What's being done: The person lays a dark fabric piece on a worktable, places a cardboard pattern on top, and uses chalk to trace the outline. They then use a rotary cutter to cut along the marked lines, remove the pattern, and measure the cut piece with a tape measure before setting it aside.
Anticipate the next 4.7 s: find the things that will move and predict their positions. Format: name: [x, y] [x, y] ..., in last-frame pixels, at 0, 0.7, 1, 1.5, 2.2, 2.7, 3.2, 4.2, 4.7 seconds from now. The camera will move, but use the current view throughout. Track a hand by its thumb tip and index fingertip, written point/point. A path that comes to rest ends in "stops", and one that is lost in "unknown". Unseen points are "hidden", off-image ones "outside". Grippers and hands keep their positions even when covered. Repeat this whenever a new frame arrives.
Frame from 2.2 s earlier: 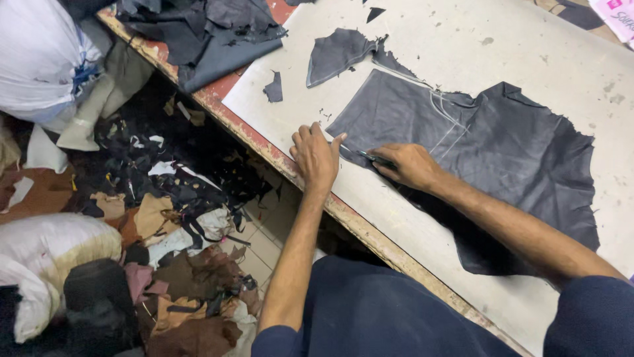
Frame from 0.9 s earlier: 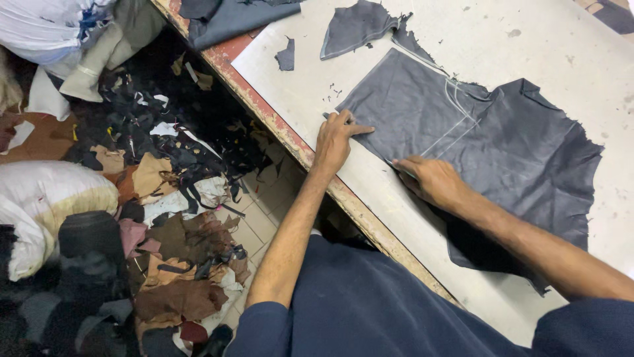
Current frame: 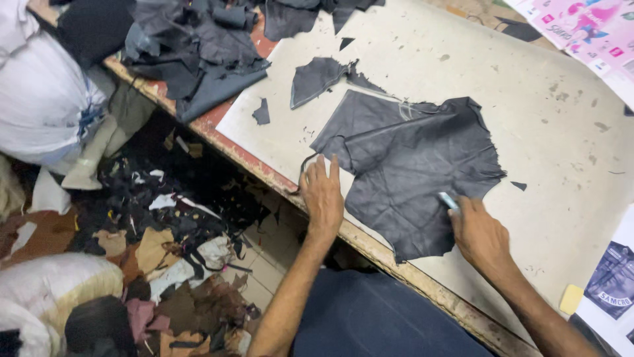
large black leather piece: [411, 169] [437, 179] [445, 182] [449, 179] [457, 176] stops
teal cutting knife: [451, 203] [551, 257] [568, 254] [566, 222] outside [462, 216] [394, 199] [391, 201] [397, 181]
long cardboard strip: hidden outside outside outside outside [462, 155] [372, 160] [360, 169] [385, 194]
left hand: [327, 179]/[327, 155] [376, 145]/[379, 117] [401, 168]/[398, 126] [488, 276]/[512, 233] [348, 133]/[342, 105] [319, 134]/[321, 123] [308, 149]/[318, 137] [317, 152]/[315, 147] [348, 161]/[332, 143]
right hand: [449, 217]/[461, 207] [531, 256]/[551, 251] [550, 259]/[561, 258] [551, 230]/[565, 229] outside [449, 223]/[450, 197] [392, 208]/[390, 185] [393, 210]/[387, 187] [405, 188]/[401, 177]

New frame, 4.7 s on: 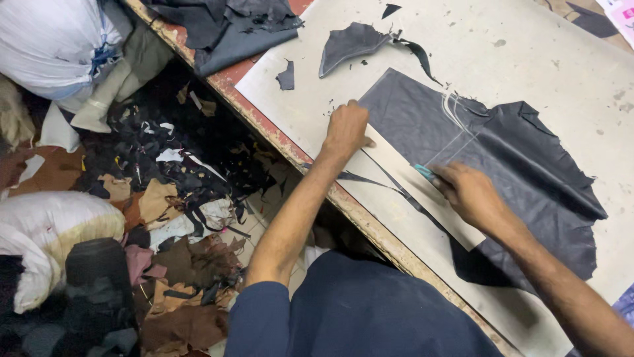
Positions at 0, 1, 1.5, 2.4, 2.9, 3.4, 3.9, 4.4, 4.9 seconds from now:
large black leather piece: [500, 174] [500, 174] [500, 174] [512, 204] [508, 196] [502, 200] [505, 200] [511, 201] [510, 198]
teal cutting knife: [426, 174] [402, 174] [442, 196] outside outside stops
long cardboard strip: [416, 186] [393, 166] [398, 167] outside outside stops
left hand: [371, 144]/[358, 122] [345, 117]/[349, 109] [343, 108]/[354, 106] [446, 146]/[440, 137] [418, 151]/[445, 134] [413, 191]/[451, 160] [405, 198]/[453, 161] [401, 200]/[458, 157] [398, 201]/[456, 153]
right hand: [432, 182]/[429, 169] [405, 184]/[389, 166] [447, 222]/[448, 198] [611, 269]/outside [478, 215]/[497, 196] [500, 239]/[514, 223] [497, 241]/[511, 226] [496, 242]/[510, 229] [499, 244]/[510, 233]

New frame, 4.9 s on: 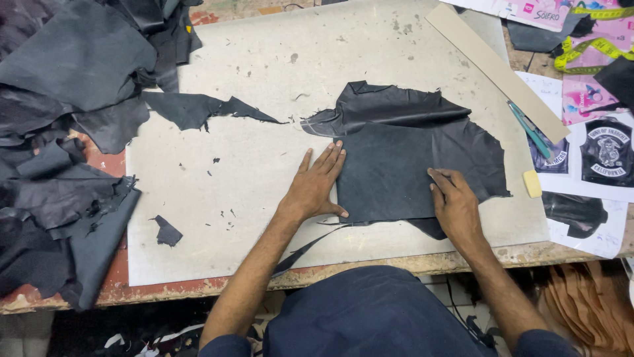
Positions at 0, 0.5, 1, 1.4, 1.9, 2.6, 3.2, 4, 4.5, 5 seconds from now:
left hand: [343, 225]/[343, 153] [344, 217]/[357, 157] [365, 194]/[385, 155] [368, 200]/[406, 156] [368, 195]/[399, 159] [354, 223]/[351, 158] [357, 221]/[349, 155] [348, 228]/[351, 151] [344, 222]/[368, 150] [347, 206]/[387, 152]
right hand: [433, 185]/[431, 171] [433, 184]/[430, 169] [429, 102]/[453, 68] [421, 90]/[421, 77] [395, 176]/[396, 149] [383, 185]/[395, 150] [386, 185]/[401, 149] [386, 184]/[401, 147] [390, 185]/[407, 146] [496, 154]/[505, 132]

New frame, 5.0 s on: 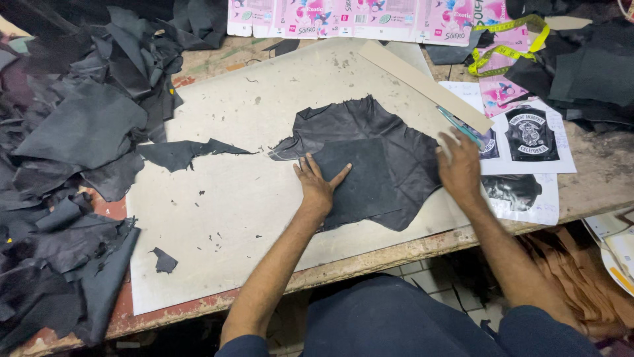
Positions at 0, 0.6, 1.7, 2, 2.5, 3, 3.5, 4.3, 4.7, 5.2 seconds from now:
teal cutting knife: [462, 127] [447, 114] [405, 144] [434, 116] [454, 121] stops
yellow tape measure: [507, 50] [507, 50] [507, 50] [507, 50] [510, 49] [517, 3] [465, 53] [491, 75] [497, 74] outside
left hand: [322, 217]/[348, 165] [322, 188]/[348, 161] [320, 212]/[345, 158] [322, 207]/[346, 160] [330, 182]/[350, 167] unknown
right hand: [434, 151]/[436, 131] [446, 119]/[449, 111] [398, 154]/[407, 133] [443, 107]/[448, 88] [533, 32]/[541, 11] outside [408, 87]/[405, 79] [491, 43]/[485, 34] [464, 38]/[469, 38] outside

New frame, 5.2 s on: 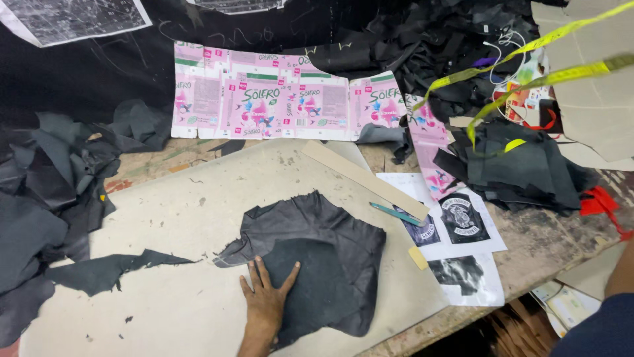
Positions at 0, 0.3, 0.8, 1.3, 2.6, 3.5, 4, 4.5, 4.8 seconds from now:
yellow tape measure: [525, 69] [517, 169] [504, 176] [432, 218] [405, 226] [405, 223] stops
left hand: [272, 309]/[295, 261] [268, 317]/[294, 258] [262, 321]/[293, 262] [267, 293]/[290, 256] [277, 270]/[252, 272] [275, 265]/[248, 268] stops
right hand: [572, 70]/[572, 56] [593, 134]/[587, 117] [445, 221]/[453, 214] [329, 247]/[328, 246] [311, 248]/[316, 246] [330, 239]/[328, 236] [330, 238]/[324, 234] stops

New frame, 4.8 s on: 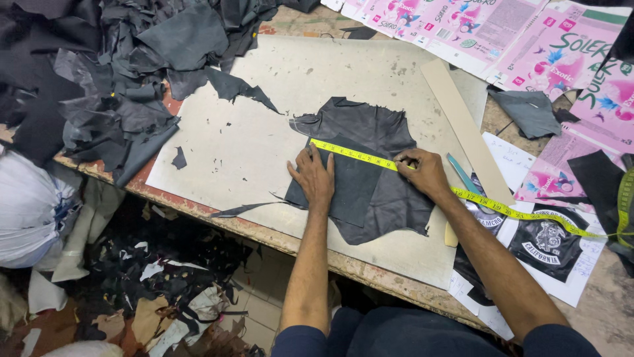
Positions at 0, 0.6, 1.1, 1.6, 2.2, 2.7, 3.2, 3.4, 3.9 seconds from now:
teal cutting knife: [462, 175] [462, 175] [462, 175] [462, 175] [459, 166] [398, 136] [347, 134] [347, 136] [371, 148]
yellow tape measure: [485, 202] [487, 204] [489, 205] [529, 215] [594, 175] stops
left hand: [333, 152]/[310, 138] [333, 151]/[310, 138] [333, 150]/[312, 138] [334, 151]/[310, 129] [332, 150]/[320, 135] [365, 161]/[332, 136] [379, 171]/[339, 140] stops
right hand: [395, 162]/[393, 155] [395, 166]/[387, 155] [394, 165]/[386, 156] [422, 146]/[414, 137] [463, 180]/[466, 167] [404, 144]/[401, 130] [356, 143]/[345, 133] [354, 142]/[345, 133] [380, 158]/[370, 147]

